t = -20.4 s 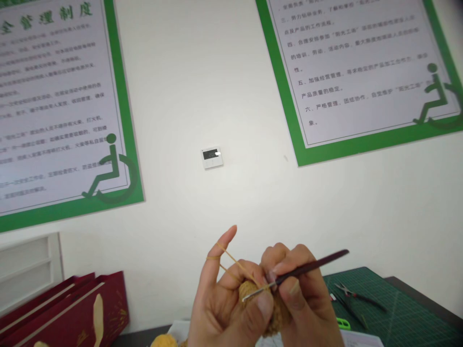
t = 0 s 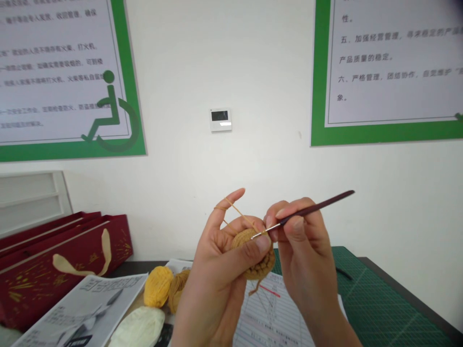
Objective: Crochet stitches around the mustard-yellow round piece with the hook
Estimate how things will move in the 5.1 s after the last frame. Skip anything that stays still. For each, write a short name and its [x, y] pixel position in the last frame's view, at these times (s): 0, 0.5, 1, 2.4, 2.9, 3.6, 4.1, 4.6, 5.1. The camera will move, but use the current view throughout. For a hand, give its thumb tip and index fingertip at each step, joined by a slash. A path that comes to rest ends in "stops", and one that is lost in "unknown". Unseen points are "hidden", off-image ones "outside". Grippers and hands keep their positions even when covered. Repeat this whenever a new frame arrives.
crochet hook with dark maroon handle: [302, 214] [295, 220] [307, 223] [311, 217] [298, 214] [314, 213] [321, 213] [316, 212] [316, 212]
mustard-yellow round crochet piece: [253, 254] [259, 270] [263, 279] [255, 261] [253, 258] [255, 265] [255, 267] [258, 267] [258, 268]
left hand: [273, 237]/[241, 191] [280, 254]/[254, 194] [284, 270]/[274, 201] [274, 235]/[256, 201] [273, 234]/[250, 201] [278, 241]/[256, 202] stops
right hand: [293, 213]/[283, 221] [301, 210]/[287, 225] [313, 211]/[301, 231] [292, 222]/[283, 225] [299, 210]/[287, 220] [312, 210]/[301, 221] [315, 215]/[304, 224] [310, 212]/[300, 222] [309, 212]/[300, 223]

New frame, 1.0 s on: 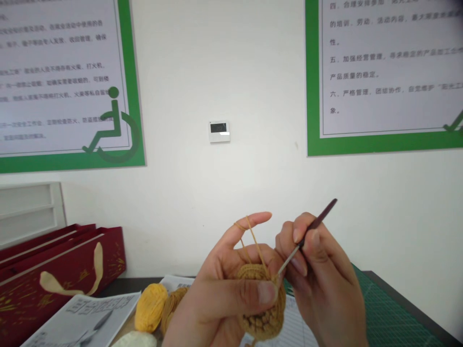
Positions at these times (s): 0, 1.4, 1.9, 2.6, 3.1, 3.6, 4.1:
crochet hook with dark maroon handle: [305, 239] [308, 233] [295, 229] [311, 228] [318, 228] [313, 227] [313, 228]
mustard-yellow round crochet piece: [260, 302] [252, 280] [250, 278] [252, 286] [251, 287] [255, 288] [255, 289]
left hand: [281, 292]/[271, 216] [271, 252]/[253, 216] [270, 252]/[247, 216] [275, 259]/[254, 217] stops
right hand: [310, 226]/[298, 247] [289, 238]/[280, 241] [297, 225]/[284, 235] [309, 225]/[299, 237] [312, 231]/[301, 241] [307, 227]/[298, 238] [306, 227]/[297, 240]

